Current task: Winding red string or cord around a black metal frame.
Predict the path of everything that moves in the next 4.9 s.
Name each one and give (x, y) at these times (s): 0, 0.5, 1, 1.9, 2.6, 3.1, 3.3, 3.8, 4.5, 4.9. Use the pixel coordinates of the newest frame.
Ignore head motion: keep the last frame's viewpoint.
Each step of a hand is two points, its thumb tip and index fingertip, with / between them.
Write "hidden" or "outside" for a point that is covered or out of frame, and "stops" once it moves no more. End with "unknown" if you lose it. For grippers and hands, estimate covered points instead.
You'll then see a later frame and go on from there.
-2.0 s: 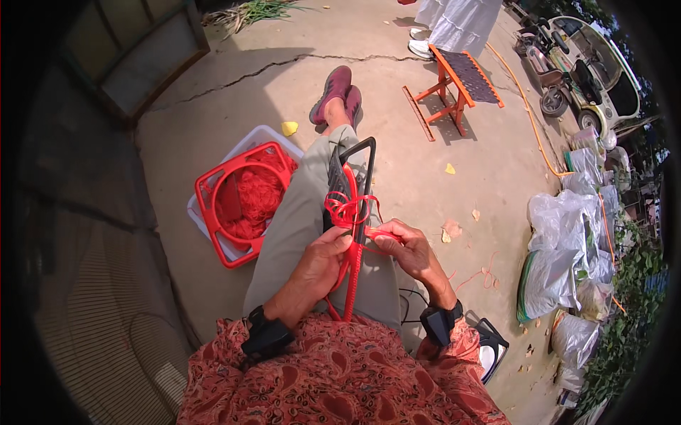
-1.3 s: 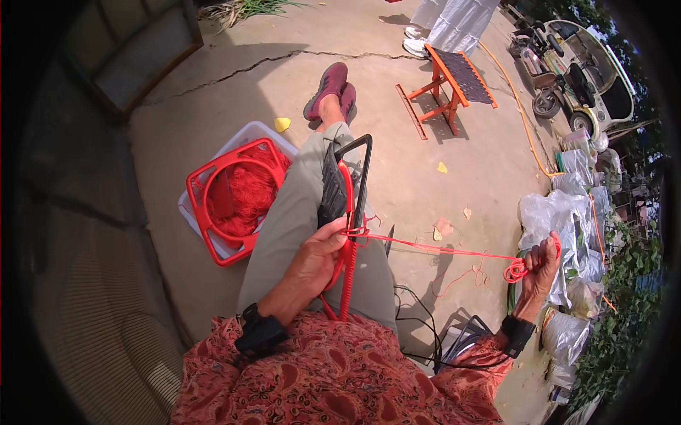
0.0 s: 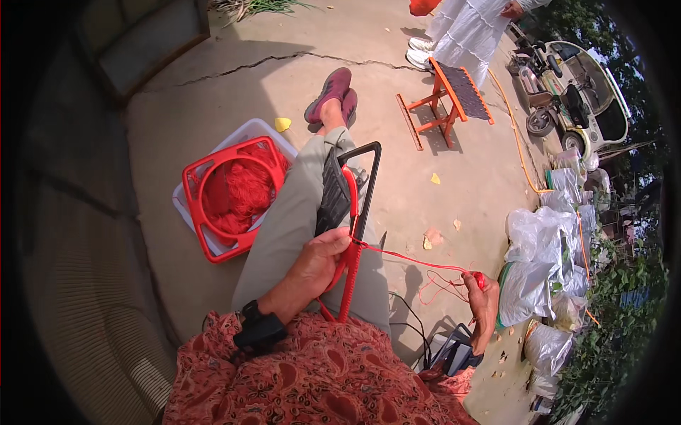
bundle of red cord: (476, 282) (406, 277) (441, 282) (390, 279) (380, 256) (395, 266) (385, 258) (413, 217) (367, 194) (359, 185)
right hand: (471, 275)/(470, 277) (389, 266)/(387, 273) (428, 270)/(429, 257) (371, 272)/(371, 280) (361, 248)/(377, 261) (402, 239)/(396, 232) (393, 251)/(394, 232) (419, 221)/(413, 212) (337, 228)/(339, 219) (351, 228)/(348, 219)

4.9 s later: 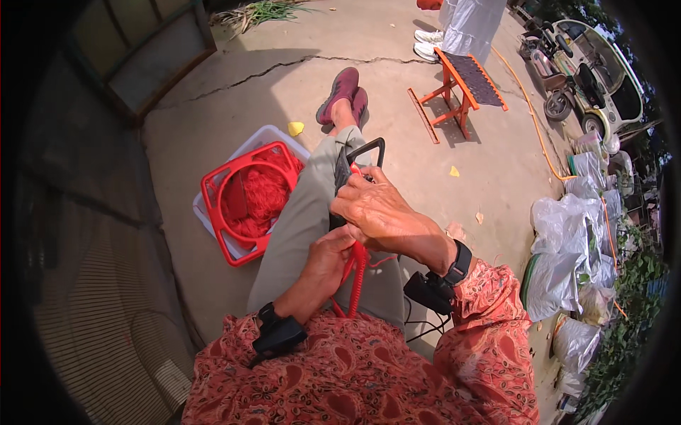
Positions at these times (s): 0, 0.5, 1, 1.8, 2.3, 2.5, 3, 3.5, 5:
bundle of red cord: (362, 181) (364, 214) (376, 227) (461, 260) (461, 263) (492, 264) (398, 268) (404, 251) (395, 258)
right hand: (357, 225)/(353, 216) (367, 242)/(360, 238) (396, 229)/(390, 232) (454, 249)/(454, 249) (467, 250)/(463, 258) (507, 243)/(504, 251) (392, 251)/(390, 240) (388, 246)/(388, 259) (379, 252)/(379, 246)

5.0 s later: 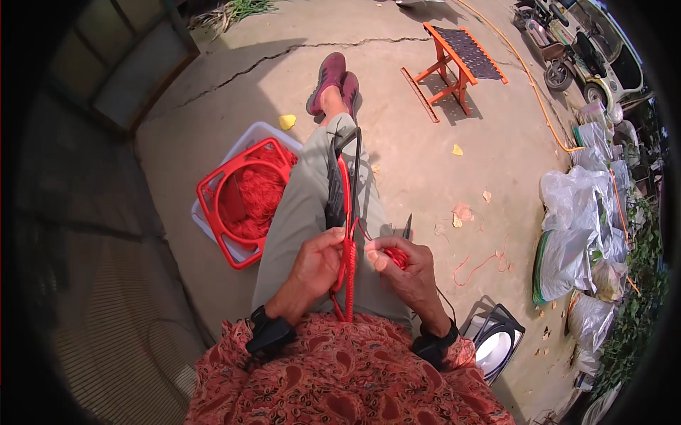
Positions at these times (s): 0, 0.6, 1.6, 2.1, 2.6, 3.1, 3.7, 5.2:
black frame partly wrapped in red cord: (349, 226) (347, 222) (354, 221) (357, 221) (361, 222) (363, 223) (354, 231) (354, 228)
bundle of red cord: (395, 257) (379, 246) (389, 225) (408, 236) (390, 244) (387, 247) (374, 258) (396, 273)
left hand: (338, 232)/(347, 233) (338, 233)/(350, 227) (343, 226)/(355, 226) (347, 231)/(354, 231) (349, 228)/(362, 229) (348, 236)/(366, 227) (344, 241)/(349, 241) (350, 235)/(354, 234)
right hand: (377, 252)/(377, 245) (357, 248)/(357, 242) (373, 223)/(375, 222) (390, 225)/(390, 225) (367, 240)/(372, 239) (365, 245)/(372, 243) (354, 253)/(361, 247) (401, 274)/(399, 243)

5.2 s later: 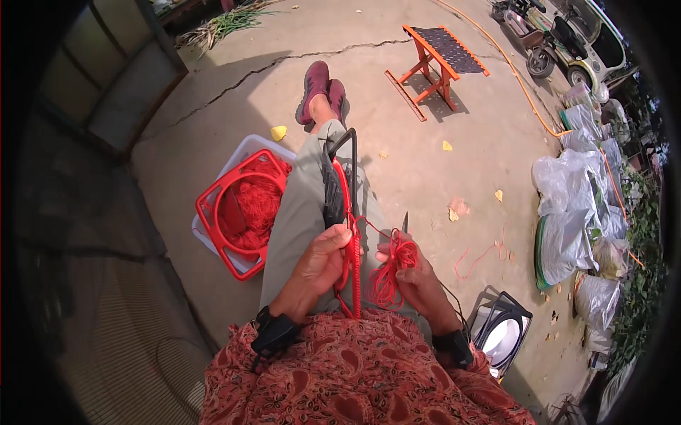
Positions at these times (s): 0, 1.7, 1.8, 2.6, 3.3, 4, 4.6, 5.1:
black frame partly wrapped in red cord: (351, 225) (359, 219) (358, 219) (354, 219) (355, 216) (355, 216) (345, 211) (349, 212)
bundle of red cord: (396, 266) (352, 249) (350, 249) (347, 250) (370, 243) (345, 284) (334, 265) (439, 204)
left hand: (347, 232)/(352, 231) (351, 232)/(358, 219) (351, 232)/(358, 220) (351, 229)/(352, 217) (349, 228)/(365, 222) (343, 225)/(353, 225) (316, 226)/(325, 232) (319, 214)/(326, 221)
right hand: (401, 266)/(396, 236) (356, 233)/(354, 225) (354, 232)/(352, 224) (355, 237)/(347, 223) (369, 258)/(372, 245) (342, 289)/(343, 273) (325, 257)/(326, 241) (448, 190)/(437, 180)

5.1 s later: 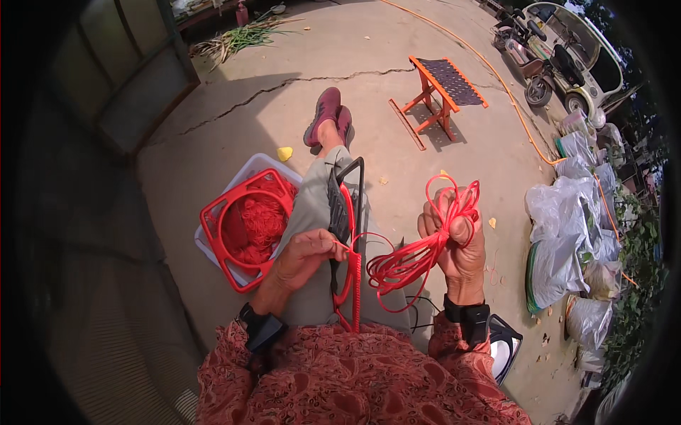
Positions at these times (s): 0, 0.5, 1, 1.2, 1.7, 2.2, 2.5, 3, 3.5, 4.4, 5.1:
black frame partly wrapped in red cord: (353, 242) (344, 249) (345, 240) (344, 240) (345, 245) (351, 269) (354, 254) stops
bundle of red cord: (434, 239) (341, 280) (346, 265) (337, 263) (330, 217) (337, 218) (371, 195) (596, 114) (639, 119) (415, 222) (388, 248)
left hand: (326, 243)/(332, 249) (315, 255)/(324, 257) (326, 264)/(325, 254) (330, 256)/(328, 255) (325, 243)/(324, 228) (337, 259)/(341, 242) (333, 249)/(344, 239) (338, 257)/(348, 243) (355, 255)/(355, 252) (345, 257)/(342, 255) (339, 261)/(338, 257)
right hand: (442, 228)/(433, 219) (335, 270)/(332, 259) (366, 229)/(353, 219) (347, 242)/(349, 241) (359, 228)/(358, 218) (341, 250)/(341, 234) (393, 187)/(374, 198) (611, 87)/(604, 87) unknown

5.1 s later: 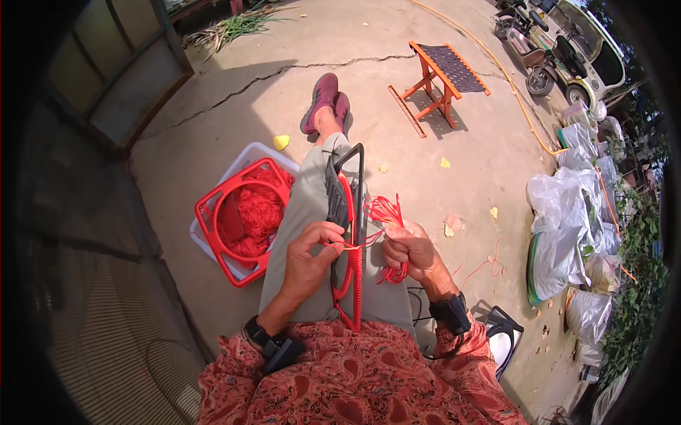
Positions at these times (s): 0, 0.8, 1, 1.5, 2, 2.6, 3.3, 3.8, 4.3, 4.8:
bundle of red cord: (392, 234) (403, 226) (374, 233) (422, 209) (591, 132) (632, 170) (560, 152) (490, 149) (523, 102) (542, 89)
left hand: (339, 248)/(338, 243) (343, 242)/(342, 239) (344, 242)/(344, 237) (337, 242)/(338, 238) (337, 244)/(339, 240) (324, 240)/(325, 227) (530, 207)/(519, 153) (496, 184)/(500, 169) (538, 107)/(533, 109) (557, 84)/(553, 87)
right hand: (390, 226)/(381, 223) (403, 213)/(395, 215) (373, 229)/(365, 226) (427, 194)/(418, 197) (600, 114)/(600, 127) (641, 157)/(641, 165) (581, 133)/(556, 106) (508, 126)/(473, 125) (553, 154)/(538, 136) (439, 194)/(440, 188)

